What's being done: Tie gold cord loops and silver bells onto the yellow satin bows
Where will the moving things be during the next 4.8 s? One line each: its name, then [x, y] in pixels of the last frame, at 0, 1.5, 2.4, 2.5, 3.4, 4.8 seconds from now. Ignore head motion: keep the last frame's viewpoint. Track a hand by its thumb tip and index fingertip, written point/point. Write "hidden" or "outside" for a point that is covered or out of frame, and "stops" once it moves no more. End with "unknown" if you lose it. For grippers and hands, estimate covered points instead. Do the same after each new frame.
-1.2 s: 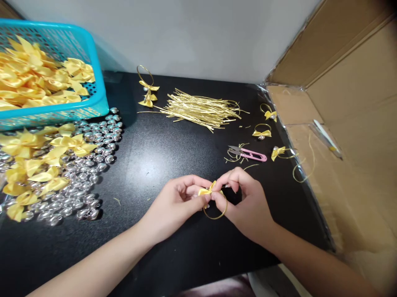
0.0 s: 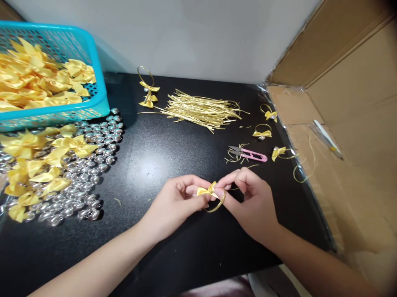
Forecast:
yellow satin bow with gold loop and bell: [208, 191] [209, 193] [207, 192] [207, 191] [208, 193] [200, 183]
left hand: [215, 201]/[215, 193] [214, 194]/[218, 193] [217, 195]/[216, 195] [217, 194]/[215, 196] [213, 194]/[216, 194] [204, 180]/[204, 180]
right hand: [218, 189]/[246, 197] [217, 191]/[240, 195] [217, 191]/[234, 198] [216, 190]/[233, 198] [214, 190]/[234, 198] [243, 189]/[254, 199]

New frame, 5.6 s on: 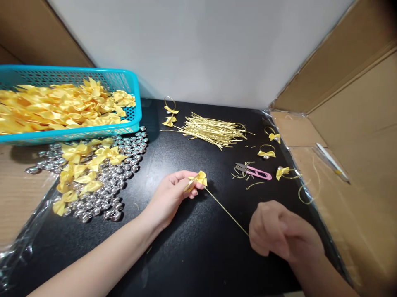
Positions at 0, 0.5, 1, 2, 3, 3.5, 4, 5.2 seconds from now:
yellow satin bow with gold loop and bell: [198, 181] [207, 186] [202, 185] [206, 187] [213, 195] [216, 197] [217, 200] [218, 202]
thin gold thread: [227, 212] [218, 204] [217, 199] [217, 198] [227, 197] [233, 197] hidden hidden
left hand: [201, 180]/[201, 181] [210, 187]/[209, 178] [206, 184]/[202, 177] [208, 188]/[211, 180] [213, 196]/[218, 190] [214, 200]/[220, 195] [215, 206]/[222, 193] [218, 209]/[228, 198]
right hand: [276, 223]/[290, 256] [233, 210]/[217, 202] [226, 198]/[223, 199] [227, 196]/[223, 197] [217, 203]/[219, 211] [228, 202]/[228, 189] [223, 203]/[220, 204] [224, 200]/[224, 202]

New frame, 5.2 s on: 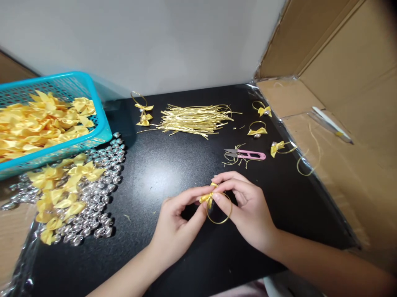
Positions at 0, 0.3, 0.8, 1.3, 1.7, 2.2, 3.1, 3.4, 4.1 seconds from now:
left hand: [210, 204]/[217, 191] [210, 204]/[212, 197] [209, 203]/[210, 199] [198, 204]/[205, 207] [209, 205]/[203, 209] [206, 203]/[205, 217] [208, 207]/[218, 209] [209, 204]/[213, 213] [197, 197]/[198, 216]
right hand: [214, 194]/[213, 196] [212, 196]/[212, 197] [211, 199]/[212, 199] [212, 197]/[212, 199] [211, 200]/[210, 204] [211, 203]/[211, 211] [210, 202]/[210, 210] [210, 202]/[210, 210] [205, 202]/[205, 203]

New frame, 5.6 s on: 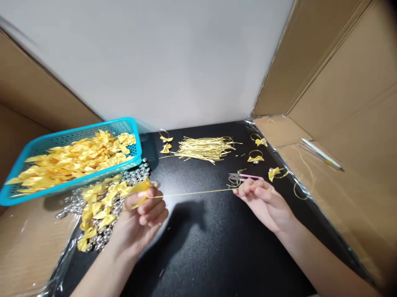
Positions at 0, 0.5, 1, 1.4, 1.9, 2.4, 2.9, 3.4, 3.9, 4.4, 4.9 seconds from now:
yellow satin bow with gold loop and bell: [141, 191] [180, 195] [183, 199] [210, 221] [220, 218] [210, 207] stops
thin gold thread: [197, 193] [222, 192] [227, 195] [235, 193] [236, 196] [223, 213] hidden hidden hidden hidden hidden
left hand: [150, 195]/[143, 197] [185, 194]/[186, 203] [189, 194]/[191, 203] [210, 219]/[209, 238] [215, 220]/[219, 230] [210, 208]/[210, 218] [208, 209]/[210, 218] [208, 207]/[206, 224] [209, 207]/[206, 221] [209, 208]/[211, 217] [208, 211]/[211, 221]
right hand: [255, 189]/[253, 191] [288, 165]/[285, 173] [272, 169]/[273, 175] [250, 153]/[253, 153] [266, 113]/[257, 132] [220, 200]/[220, 203] [215, 208]/[213, 210] [217, 208]/[215, 208] [214, 213]/[214, 211] [219, 209]/[214, 211] [220, 211]/[210, 211]

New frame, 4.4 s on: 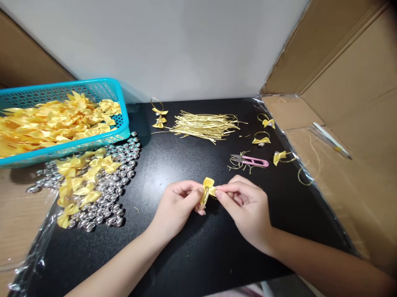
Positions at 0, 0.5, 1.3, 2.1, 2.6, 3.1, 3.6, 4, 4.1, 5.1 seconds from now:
left hand: [207, 190]/[209, 199] [206, 193]/[209, 203] [207, 192]/[208, 206] [211, 194]/[205, 210] [207, 197]/[210, 205] [207, 201]/[208, 209] [207, 193]/[208, 206] [209, 190]/[204, 210] [207, 190]/[204, 207] [209, 194]/[207, 204]
right hand: [218, 191]/[213, 194] [220, 194]/[208, 193] [219, 191]/[208, 195] [218, 191]/[210, 200] [220, 192]/[210, 198] [215, 194]/[209, 202] [215, 193]/[208, 196] [215, 191]/[211, 193] [218, 187]/[211, 187] [219, 194]/[222, 210]

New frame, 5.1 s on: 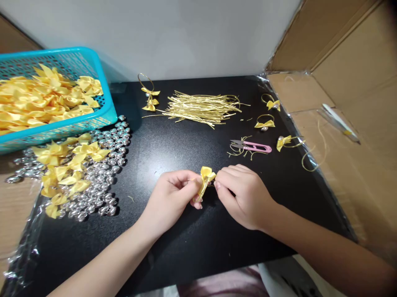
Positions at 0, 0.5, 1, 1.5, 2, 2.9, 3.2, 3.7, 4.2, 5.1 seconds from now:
left hand: [207, 182]/[205, 193] [208, 184]/[208, 196] [210, 188]/[207, 199] [213, 185]/[207, 200] [218, 190]/[209, 201] [214, 187]/[205, 203] [214, 186]/[205, 200] [211, 185]/[207, 196] [213, 187]/[208, 198] [209, 185]/[206, 201]
right hand: [217, 182]/[221, 197] [216, 182]/[217, 197] [211, 185]/[216, 201] [212, 185]/[216, 202] [210, 186]/[207, 206] [210, 187]/[210, 207] [210, 185]/[212, 203] [214, 182]/[214, 197] [217, 182]/[211, 196] [212, 183]/[211, 195]

